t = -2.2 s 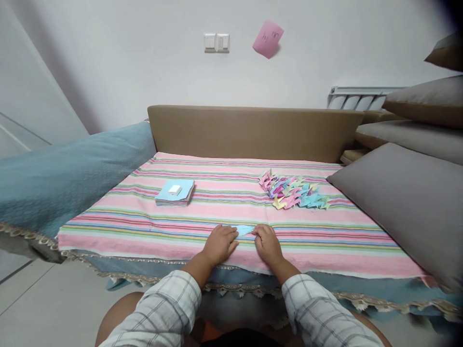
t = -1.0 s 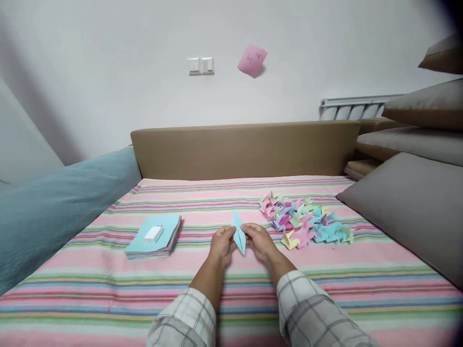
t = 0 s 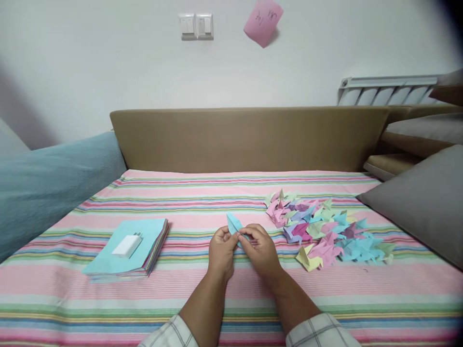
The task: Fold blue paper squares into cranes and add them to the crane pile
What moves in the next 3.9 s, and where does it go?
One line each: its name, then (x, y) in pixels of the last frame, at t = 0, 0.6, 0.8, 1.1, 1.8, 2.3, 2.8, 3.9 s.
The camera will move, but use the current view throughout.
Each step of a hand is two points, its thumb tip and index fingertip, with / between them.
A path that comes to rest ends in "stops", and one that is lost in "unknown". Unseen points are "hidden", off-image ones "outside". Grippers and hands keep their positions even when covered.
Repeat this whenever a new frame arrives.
folded light blue origami paper: (236, 227) (245, 232) (242, 228) (244, 234) (242, 238) (242, 246) (246, 253) (240, 243)
left hand: (242, 232)/(235, 228) (245, 235)/(244, 230) (244, 234)/(242, 233) (242, 232)/(242, 235) (243, 232)/(238, 231) (246, 235)/(245, 239) (250, 240)/(249, 246) (241, 231)/(238, 240)
right hand: (242, 237)/(238, 231) (248, 230)/(249, 227) (244, 234)/(246, 229) (247, 231)/(246, 231) (244, 233)/(245, 228) (245, 234)/(245, 233) (248, 231)/(249, 240) (245, 234)/(246, 233)

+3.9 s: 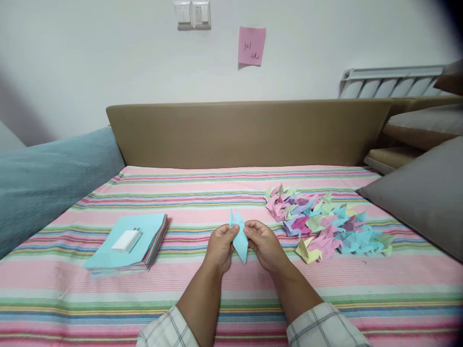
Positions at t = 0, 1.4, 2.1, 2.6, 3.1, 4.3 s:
folded light blue origami paper: (239, 237) (238, 241) (239, 239) (240, 237) (242, 232) (240, 263)
left hand: (240, 225)/(237, 234) (238, 224)/(235, 231) (236, 222)/(234, 229) (241, 228)/(235, 224) (240, 229)/(234, 221) (245, 254)/(239, 245)
right hand: (244, 228)/(245, 227) (241, 235)/(242, 223) (239, 237)/(246, 228) (242, 232)/(248, 226) (249, 226)/(252, 223) (252, 246)/(257, 250)

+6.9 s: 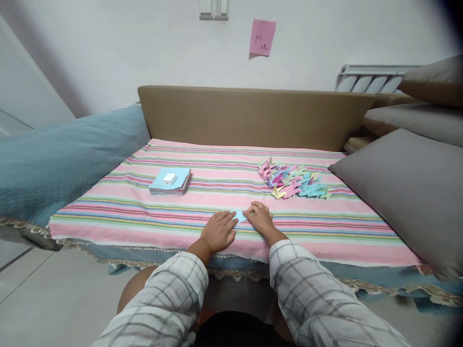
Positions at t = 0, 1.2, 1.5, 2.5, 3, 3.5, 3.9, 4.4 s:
left hand: (235, 232)/(239, 221) (230, 217)/(232, 219) (228, 221)/(235, 222) (233, 219)/(231, 224) (233, 220)/(233, 217) (231, 221)/(236, 222) (229, 223)/(234, 223) (215, 227)/(222, 227)
right hand: (244, 212)/(247, 215) (242, 218)/(239, 217) (243, 224)/(238, 223) (239, 219)/(239, 223) (239, 219)/(236, 216) (241, 221)/(235, 221) (247, 225)/(235, 222) (249, 228)/(235, 222)

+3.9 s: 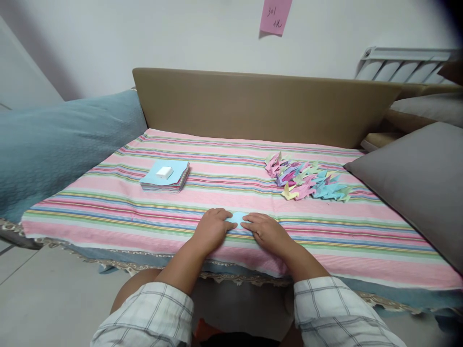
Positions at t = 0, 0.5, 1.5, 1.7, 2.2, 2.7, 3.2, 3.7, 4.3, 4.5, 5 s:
left hand: (232, 227)/(238, 226) (215, 231)/(223, 232) (241, 239)/(243, 228) (247, 243)/(241, 230) (229, 229)/(236, 227) (234, 229)/(236, 223) (231, 223)/(233, 220) (228, 226)/(235, 227) (235, 226)/(232, 229) (234, 225)/(232, 229) (234, 225)/(234, 220)
right hand: (253, 229)/(239, 225) (255, 233)/(239, 225) (255, 224)/(242, 219) (252, 226)/(241, 221) (248, 232)/(242, 227) (245, 228)/(243, 224) (246, 224)/(243, 222) (245, 230)/(241, 228) (241, 227)/(241, 228) (241, 225)/(242, 229) (242, 224)/(240, 221)

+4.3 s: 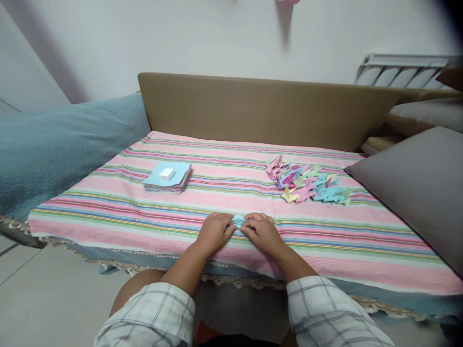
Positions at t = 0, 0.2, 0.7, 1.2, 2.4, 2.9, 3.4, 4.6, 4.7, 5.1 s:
folded light blue origami paper: (239, 222) (238, 221) (239, 222) (237, 222) (239, 228) (242, 226) (246, 230) (244, 227) stops
left hand: (235, 227)/(233, 231) (234, 226)/(232, 231) (234, 227)/(234, 221) (230, 228)/(237, 229) (235, 228)/(235, 231) (231, 224)/(235, 220) (238, 239)/(247, 233) (243, 235)/(242, 234) (243, 234)/(241, 235) (239, 232)/(239, 235)
right hand: (241, 229)/(242, 230) (242, 226)/(242, 230) (243, 225)/(240, 222) (248, 230)/(237, 228) (242, 231)/(238, 229) (247, 227)/(245, 223) (252, 229)/(248, 226) (246, 237)/(245, 236) (247, 236)/(246, 236) (248, 232)/(248, 235)

